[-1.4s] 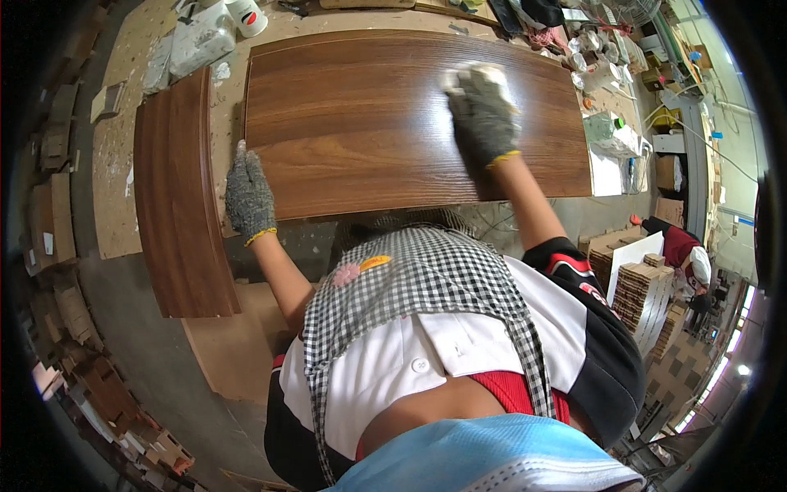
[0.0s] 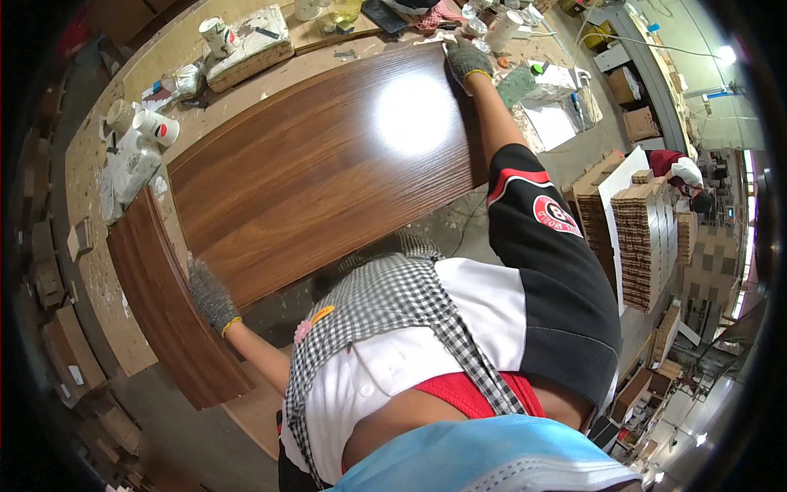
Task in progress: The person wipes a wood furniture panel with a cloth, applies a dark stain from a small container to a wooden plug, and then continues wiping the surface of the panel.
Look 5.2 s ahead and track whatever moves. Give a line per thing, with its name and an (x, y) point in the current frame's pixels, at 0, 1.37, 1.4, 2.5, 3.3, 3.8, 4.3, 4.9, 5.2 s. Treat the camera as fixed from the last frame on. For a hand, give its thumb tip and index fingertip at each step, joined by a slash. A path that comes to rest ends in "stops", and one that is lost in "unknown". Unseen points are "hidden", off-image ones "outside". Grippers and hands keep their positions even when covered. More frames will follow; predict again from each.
white wiping cloth: (453, 47) (503, 91) (513, 116) (549, 84) (518, 72) (485, 138) (496, 157) (468, 111) (523, 160)
wide brown wood panel: (330, 172) (345, 168) (352, 167) (390, 138) (391, 135) (372, 136) (360, 139) (358, 144) (338, 151)
left hand: (198, 265)/(192, 256) (189, 273)/(178, 265) (190, 269)/(177, 262) (443, 189)/(460, 152) (469, 172)/(482, 146) (461, 183)/(473, 159) (460, 177)/(475, 155) (464, 184)/(475, 153) (433, 187)/(431, 151)
right hand: (447, 44)/(452, 43) (483, 133)/(485, 122) (502, 130)/(503, 122) (546, 76)/(552, 79) (511, 76)/(520, 63) (473, 113)/(463, 108) (491, 131)/(481, 128) (463, 88)/(458, 84) (513, 134)/(507, 128)

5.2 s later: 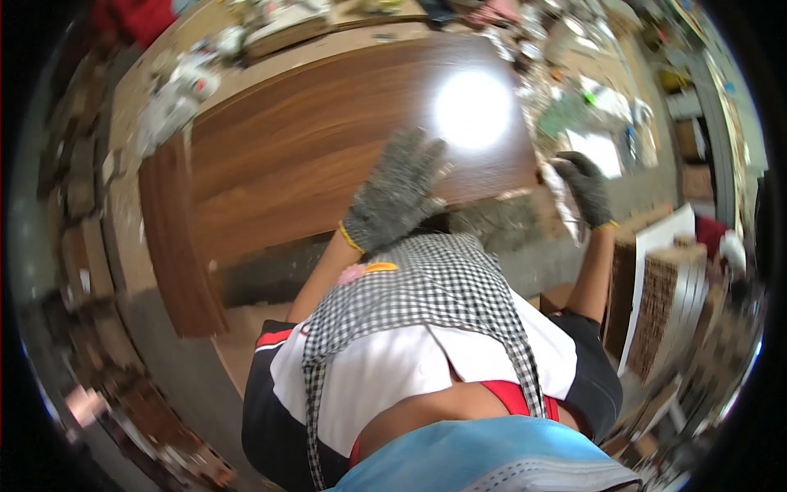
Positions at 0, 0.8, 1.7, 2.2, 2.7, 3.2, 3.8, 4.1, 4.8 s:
white wiping cloth: (562, 199) (191, 138) (207, 143) (297, 96) (226, 227) (197, 209) (250, 230) (203, 236) (192, 181)
wide brown wood panel: (359, 138) (283, 145) (283, 151) (270, 151) (274, 148) (262, 156) (271, 175) (274, 173) (298, 146)
left hand: (442, 202)/(449, 162) (207, 215)/(203, 209) (210, 219)/(206, 212) (208, 226)/(205, 217) (206, 234)/(207, 223) (206, 238)/(204, 224) (185, 242)/(186, 221) (174, 238)/(195, 210) (217, 231)/(208, 218)
right hand: (558, 167)/(555, 158) (201, 144)/(194, 124) (196, 151)/(195, 136) (315, 115)/(310, 95) (255, 232)/(229, 217) (201, 207)/(192, 194) (283, 238)/(262, 227) (229, 254)/(211, 247) (208, 191)/(189, 181)

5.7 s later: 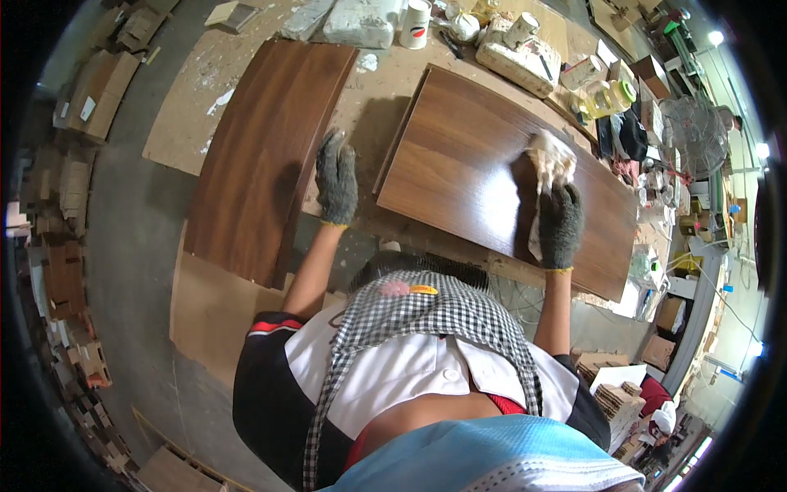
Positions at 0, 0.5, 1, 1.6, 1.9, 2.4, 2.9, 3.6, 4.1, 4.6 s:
white wiping cloth: (550, 172) (549, 174) (551, 190) (554, 196) stops
beige crusted cup: hidden outside outside outside outside (342, 3) stops
left hand: (347, 152)/(342, 136) (385, 44)/(375, 29) outside outside (360, 8)/outside outside outside outside outside outside
right hand: (543, 200)/(551, 184) (549, 211)/(562, 193) (545, 224)/(560, 204) (547, 225)/(562, 207) (550, 220)/(563, 201) (550, 223)/(564, 205) (548, 223)/(563, 207) (552, 222)/(566, 204) (548, 223)/(563, 206) (562, 214)/(577, 196)

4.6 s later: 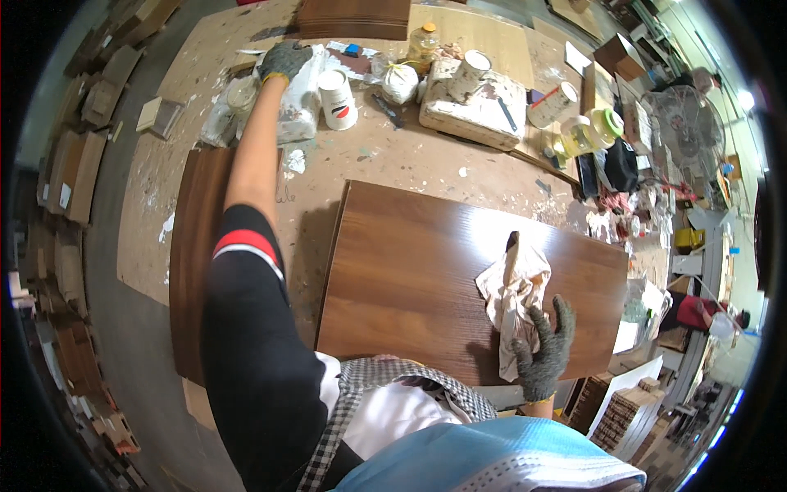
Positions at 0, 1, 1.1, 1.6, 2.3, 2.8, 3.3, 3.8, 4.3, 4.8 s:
small brown stain container: hidden (396, 314) (401, 314) (394, 289) stops
left hand: (311, 52)/(297, 49) (401, 341)/(402, 298) (412, 341)/(405, 296) (386, 296)/(390, 274) (382, 296)/(388, 274) (384, 295)/(390, 273) (386, 295)/(392, 276) (393, 298)/(396, 280) (393, 297)/(393, 275) (391, 299)/(391, 276)
right hand: (516, 337)/(538, 312) (397, 358)/(396, 336) (416, 341)/(415, 327) (420, 323)/(413, 302) (412, 321)/(405, 300) (418, 321)/(407, 301) stops

